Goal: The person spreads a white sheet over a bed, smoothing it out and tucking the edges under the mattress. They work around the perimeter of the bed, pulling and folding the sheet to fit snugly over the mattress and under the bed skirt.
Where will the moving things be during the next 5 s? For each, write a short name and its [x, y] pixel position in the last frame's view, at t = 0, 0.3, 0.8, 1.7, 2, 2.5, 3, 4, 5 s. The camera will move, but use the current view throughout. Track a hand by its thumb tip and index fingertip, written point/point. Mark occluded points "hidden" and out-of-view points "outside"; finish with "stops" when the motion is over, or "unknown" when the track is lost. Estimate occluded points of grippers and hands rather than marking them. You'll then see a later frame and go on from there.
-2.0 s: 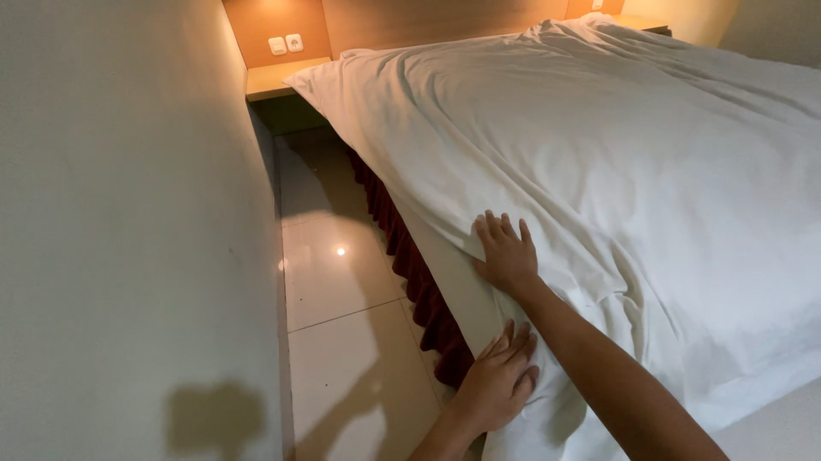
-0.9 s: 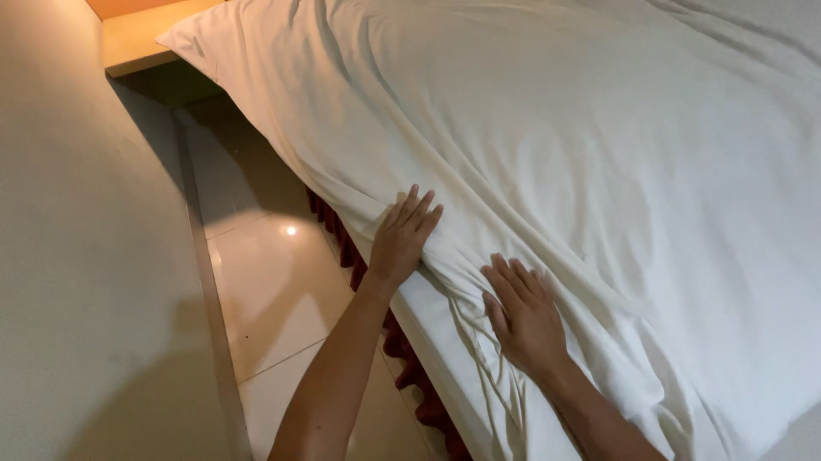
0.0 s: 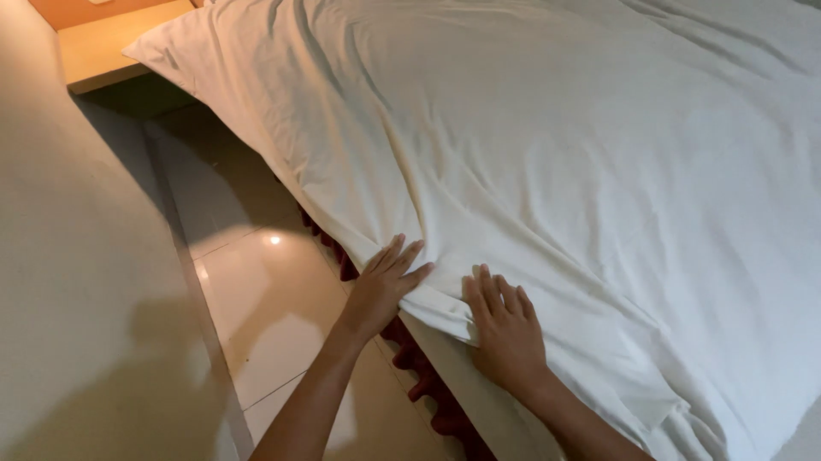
white bed sheet: [539, 141] [520, 161] [538, 200] [584, 195] [598, 194] [601, 174] [582, 171] [619, 202] [644, 226]
left hand: [404, 280]/[430, 262] [365, 298]/[386, 287] [364, 325]/[372, 294] [494, 392]/[521, 342] [514, 405]/[536, 346] [494, 362]/[521, 321] [506, 366]/[518, 318] [492, 363]/[518, 328] [512, 416]/[554, 394]
right hand: [476, 339]/[470, 273] [410, 394]/[412, 326] [462, 381]/[453, 334] [528, 421]/[550, 363] [534, 413]/[546, 369] [526, 385]/[535, 352] [525, 384]/[535, 352] [531, 398]/[553, 357] outside/[568, 423]

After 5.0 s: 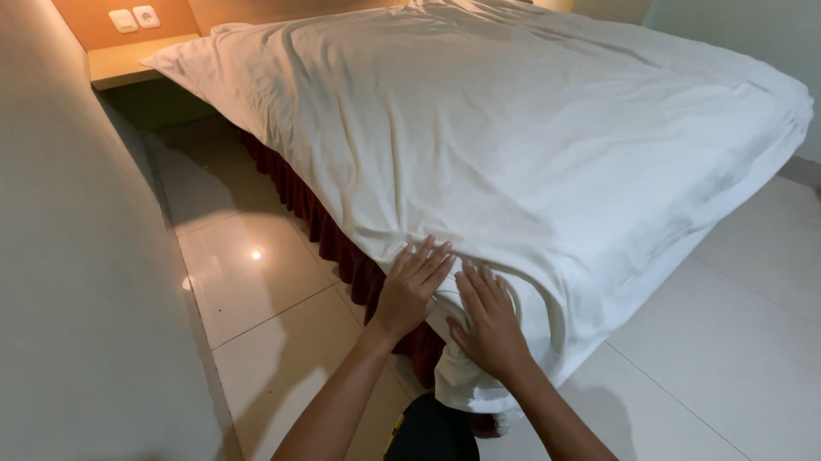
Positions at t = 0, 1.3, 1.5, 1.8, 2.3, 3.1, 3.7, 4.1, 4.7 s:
white bed sheet: [488, 122] [493, 128] [503, 125] [508, 122] [499, 118] [501, 124] [509, 126] [504, 131] [514, 129]
left hand: [428, 287]/[452, 256] [480, 324]/[487, 319] [498, 317]/[503, 312] [520, 298]/[525, 291] [442, 294]/[477, 262] [453, 284]/[479, 253] [422, 269]/[443, 250] [427, 277]/[450, 254] [504, 325]/[508, 304]
right hand: [451, 320]/[460, 271] [569, 308]/[571, 301] [501, 352]/[520, 303] [460, 313]/[531, 280] [481, 328]/[519, 273] [497, 328]/[501, 270] [500, 346]/[492, 298] [540, 371]/[534, 316] [521, 359]/[543, 325]

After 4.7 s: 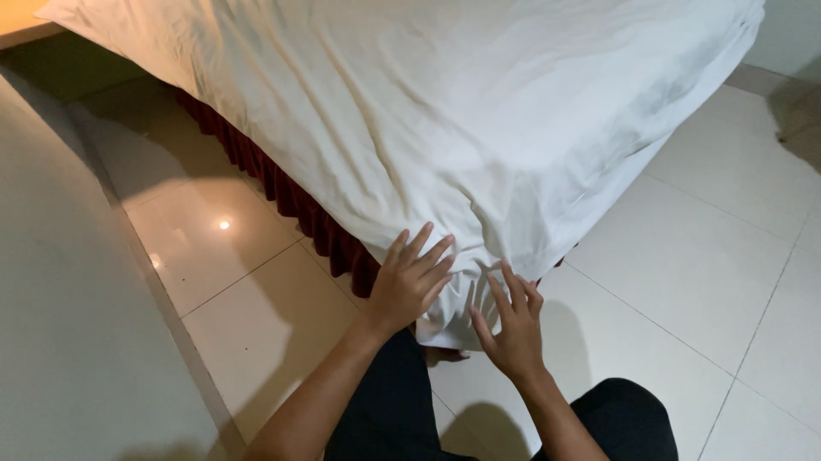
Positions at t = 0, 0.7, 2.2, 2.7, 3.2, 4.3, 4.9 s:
white bed sheet: [436, 67] [422, 70] [435, 70] [422, 61] [420, 78] [412, 35] [413, 78]
left hand: [450, 281]/[452, 259] [457, 309]/[466, 303] [341, 227]/[368, 187] [327, 227]/[352, 200] [368, 266]/[353, 217] [410, 196]/[394, 166] [418, 208]/[407, 178]
right hand: [472, 311]/[489, 275] [515, 304]/[517, 300] [378, 288]/[406, 221] [410, 277]/[400, 233] [404, 281]/[402, 269] [439, 167]/[449, 141] [449, 172]/[457, 149]

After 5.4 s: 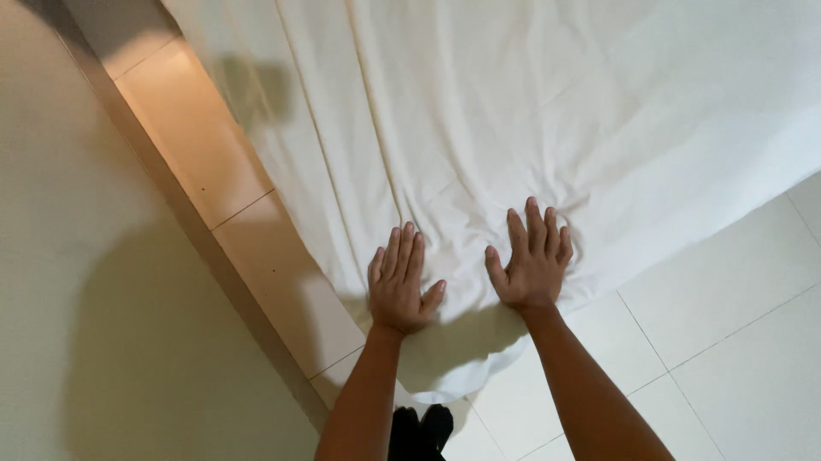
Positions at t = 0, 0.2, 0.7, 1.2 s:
white bed sheet: [488, 90] [483, 93] [479, 80] [457, 12]
left hand: [441, 280]/[417, 234] [441, 278]/[420, 236] [439, 273]/[417, 229] [403, 322]/[396, 272]
right hand: [490, 249]/[512, 211] [493, 249]/[515, 212] [490, 244]/[513, 207] [480, 286]/[489, 246]

